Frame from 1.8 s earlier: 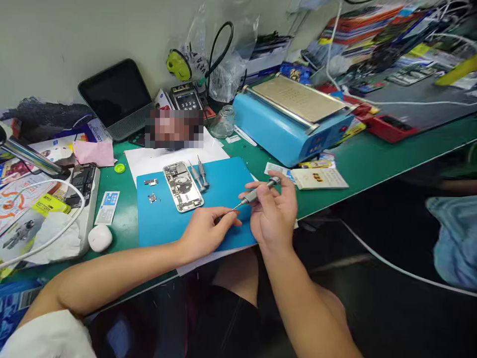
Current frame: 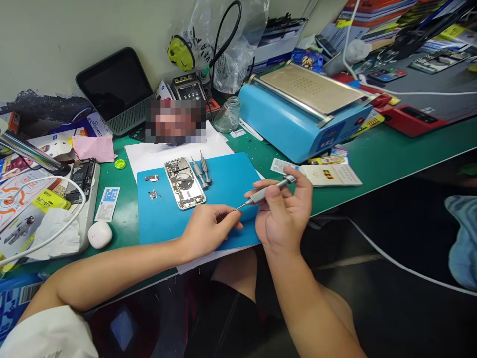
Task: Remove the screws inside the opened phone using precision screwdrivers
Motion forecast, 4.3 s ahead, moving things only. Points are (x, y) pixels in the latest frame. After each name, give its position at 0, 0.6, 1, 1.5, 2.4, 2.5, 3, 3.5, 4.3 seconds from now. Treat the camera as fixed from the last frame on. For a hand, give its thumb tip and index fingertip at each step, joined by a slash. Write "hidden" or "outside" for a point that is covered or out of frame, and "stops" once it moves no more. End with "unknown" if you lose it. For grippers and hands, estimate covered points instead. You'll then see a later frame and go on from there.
gray precision screwdriver: (267, 192) (267, 192) (273, 189) (254, 188) (247, 186) (249, 186) stops
left hand: (242, 213)/(244, 227) (241, 214)/(246, 218) (251, 239)/(253, 231) (225, 243)/(223, 242) (239, 261)/(220, 237) (245, 267)/(220, 238) (194, 215)/(176, 185) (194, 210)/(183, 181) (219, 221)/(203, 206)
right hand: (269, 185)/(283, 172) (269, 183)/(280, 172) (280, 179)/(290, 169) (257, 176)/(266, 168) (247, 181)/(256, 170) (247, 180)/(257, 169) (250, 179)/(261, 166) (249, 179)/(262, 166) (252, 179)/(265, 165)

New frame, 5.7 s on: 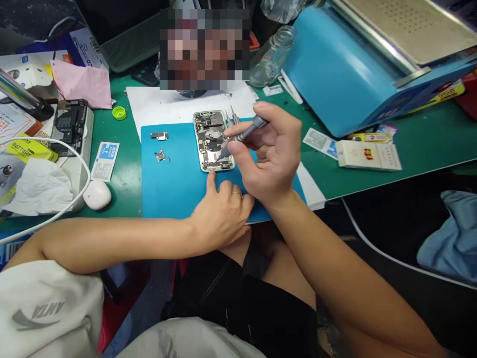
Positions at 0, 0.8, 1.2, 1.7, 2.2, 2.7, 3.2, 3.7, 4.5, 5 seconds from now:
gray precision screwdriver: (241, 136) (235, 139) (232, 141) (228, 145) (224, 149) (234, 141) (267, 120) (254, 127) (247, 130) (249, 130)
left hand: (247, 222)/(237, 201) (253, 228)/(228, 208) (254, 227)/(230, 209) (252, 227)/(229, 207) (251, 227)/(229, 206) (251, 228)/(230, 206) (249, 155)/(233, 159) (214, 164)/(211, 151) (216, 160)/(212, 164) (213, 160)/(212, 161)
right hand: (226, 145)/(249, 115) (224, 154)/(238, 120) (223, 153)/(235, 120) (217, 161)/(232, 126) (214, 162)/(218, 137) (222, 157)/(242, 121) (258, 130)/(299, 88) (251, 132)/(287, 91) (242, 135)/(271, 97) (246, 133)/(276, 95)

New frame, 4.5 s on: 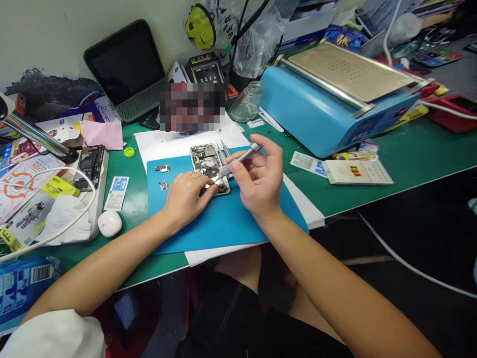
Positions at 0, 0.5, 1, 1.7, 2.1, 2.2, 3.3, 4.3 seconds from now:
gray precision screwdriver: (236, 163) (237, 163) (239, 162) (238, 164) (241, 161) (243, 159) (222, 176) (215, 178)
left hand: (215, 187)/(213, 190) (213, 186)/(212, 187) (213, 186)/(213, 189) (214, 186)/(213, 191) (218, 187)/(206, 184) (225, 194)/(212, 197) (247, 236)/(226, 222) (246, 235)/(227, 217)
right hand: (232, 167)/(249, 139) (235, 165)/(253, 138) (238, 165)/(254, 137) (235, 165)/(250, 138) (239, 163)/(257, 134) (239, 162)/(260, 133) (215, 183)/(221, 160) (212, 186)/(213, 165)

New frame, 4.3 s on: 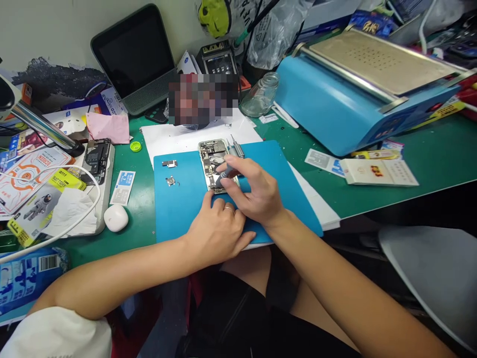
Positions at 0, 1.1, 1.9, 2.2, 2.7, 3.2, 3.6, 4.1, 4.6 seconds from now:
gray precision screwdriver: (227, 173) (258, 156) stops
left hand: (255, 233)/(235, 214) (234, 186)/(229, 182) (231, 184)/(229, 189) stops
right hand: (223, 182)/(226, 158) (260, 157)/(278, 127) (258, 158)/(275, 129) (260, 157)/(277, 128) (263, 157)/(280, 127) (262, 157)/(279, 128) (261, 158)/(278, 128) (250, 163)/(275, 128) (251, 162)/(275, 127)

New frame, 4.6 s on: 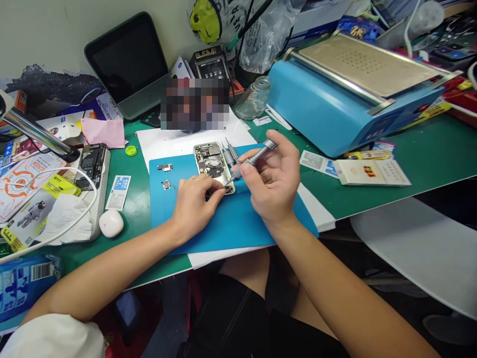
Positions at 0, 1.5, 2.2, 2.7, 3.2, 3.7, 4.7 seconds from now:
gray precision screwdriver: (250, 163) (225, 173) (221, 175) (218, 177) (218, 179) (215, 180) (215, 182)
left hand: (223, 189)/(222, 195) (255, 242)/(233, 222) stops
right hand: (243, 167)/(265, 133) (218, 185)/(230, 158) (215, 186)/(223, 159) (214, 187)/(221, 162) (217, 187)/(218, 164) (217, 185)/(215, 170) (219, 185)/(216, 169)

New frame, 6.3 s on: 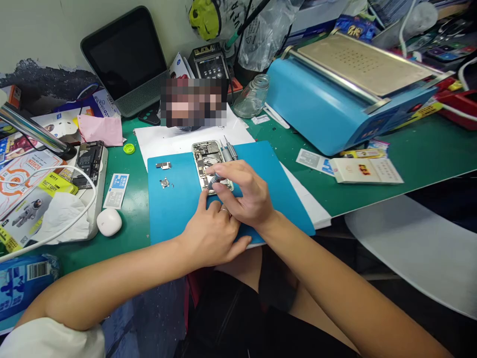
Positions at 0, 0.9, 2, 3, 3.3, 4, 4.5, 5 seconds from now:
gray precision screwdriver: (215, 180) (217, 177) (252, 156) (242, 154) stops
left hand: (250, 239)/(237, 214) (251, 239)/(235, 215) (251, 239)/(228, 226) stops
right hand: (215, 186)/(215, 171) (213, 185)/(213, 168) (251, 159)/(244, 154) (251, 167)/(237, 159) (249, 164)/(238, 160) (249, 161)/(241, 162) (238, 165)/(238, 168) (236, 165)/(241, 174)

